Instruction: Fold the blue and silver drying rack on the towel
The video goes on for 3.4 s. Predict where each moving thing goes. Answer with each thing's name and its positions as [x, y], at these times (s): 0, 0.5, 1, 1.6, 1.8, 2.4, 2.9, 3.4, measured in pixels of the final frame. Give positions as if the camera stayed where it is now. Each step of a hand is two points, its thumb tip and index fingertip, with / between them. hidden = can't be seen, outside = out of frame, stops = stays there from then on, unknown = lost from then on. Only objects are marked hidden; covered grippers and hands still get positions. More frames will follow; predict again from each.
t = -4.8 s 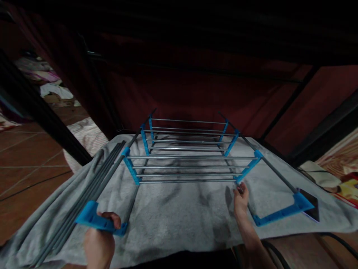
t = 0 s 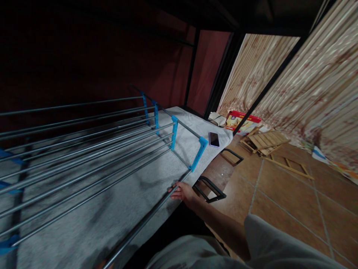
blue and silver rack: [106, 146] [106, 146] [106, 146] [106, 146] [110, 160] stops
silver metal rod: [154, 211] [155, 207] [141, 217] [140, 220] [140, 222] [142, 217] stops
right hand: [174, 182]/[173, 186] [175, 180]/[174, 186] [147, 216]/[141, 214] [148, 222]/[138, 226] [148, 221]/[138, 225] [151, 215]/[140, 219] stops

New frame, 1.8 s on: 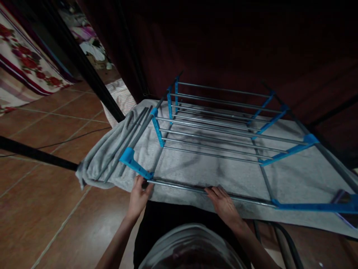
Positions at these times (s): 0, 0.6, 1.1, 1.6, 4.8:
left hand: [151, 183]/[148, 176] [151, 180]/[151, 176] [152, 179]/[153, 174] [153, 180]/[154, 175] [159, 132]/[159, 128]
right hand: [211, 196]/[204, 191] [215, 195]/[206, 188] [214, 195]/[206, 188] [214, 194]/[205, 188] [211, 145]/[208, 143]

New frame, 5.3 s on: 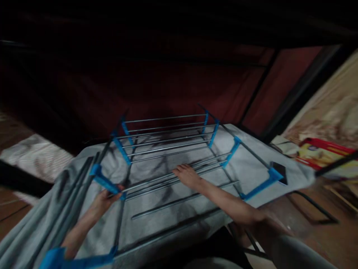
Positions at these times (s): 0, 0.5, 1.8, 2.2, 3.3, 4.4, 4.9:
silver metal rod: [182, 172] [182, 171] [175, 168] [178, 170] [176, 169] [175, 168] [178, 168]
right hand: [178, 174]/[175, 176] [175, 174]/[174, 174] [175, 173]/[163, 170] [175, 174]/[163, 172] [176, 173]/[163, 170] [169, 173]/[162, 172] [179, 188]/[171, 184]

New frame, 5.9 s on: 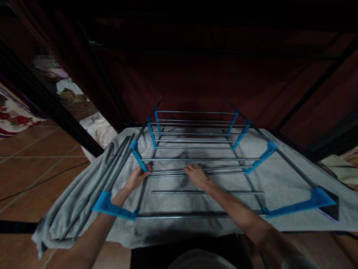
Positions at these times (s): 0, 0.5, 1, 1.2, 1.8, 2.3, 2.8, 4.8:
left hand: [152, 173]/[149, 169] [151, 173]/[149, 171] [151, 173]/[150, 170] [151, 173]/[150, 171] [151, 172]/[150, 170] [151, 173]/[152, 169] [151, 173]/[151, 172] [125, 205]/[125, 203]
right hand: [188, 173]/[185, 173] [188, 172]/[186, 173] [188, 171]/[186, 172] [188, 171]/[186, 172] [163, 173]/[161, 172] [150, 173]/[149, 172] [148, 172]/[147, 171] [191, 177]/[187, 174]

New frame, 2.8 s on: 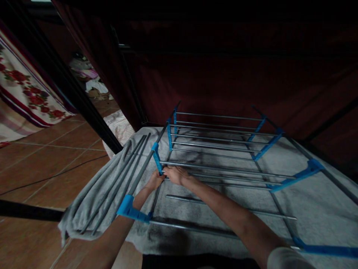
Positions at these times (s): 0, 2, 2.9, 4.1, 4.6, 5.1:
left hand: [166, 175]/[167, 174] [141, 206]/[140, 203] [166, 179]/[164, 175] unknown
right hand: [164, 174]/[163, 173] [207, 184]/[203, 181] [204, 182]/[200, 179] [280, 197]/[279, 187] [275, 197]/[270, 184] [274, 196]/[270, 187]

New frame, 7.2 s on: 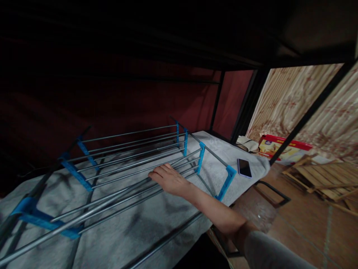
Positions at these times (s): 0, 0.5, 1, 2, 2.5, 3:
silver metal rod: [143, 182] [144, 181] [145, 178] [148, 171] stops
right hand: [154, 180]/[148, 178] [156, 178]/[151, 178] [158, 175]/[150, 175] [159, 172]/[150, 171] [124, 193]/[113, 187] [49, 215]/[35, 216]

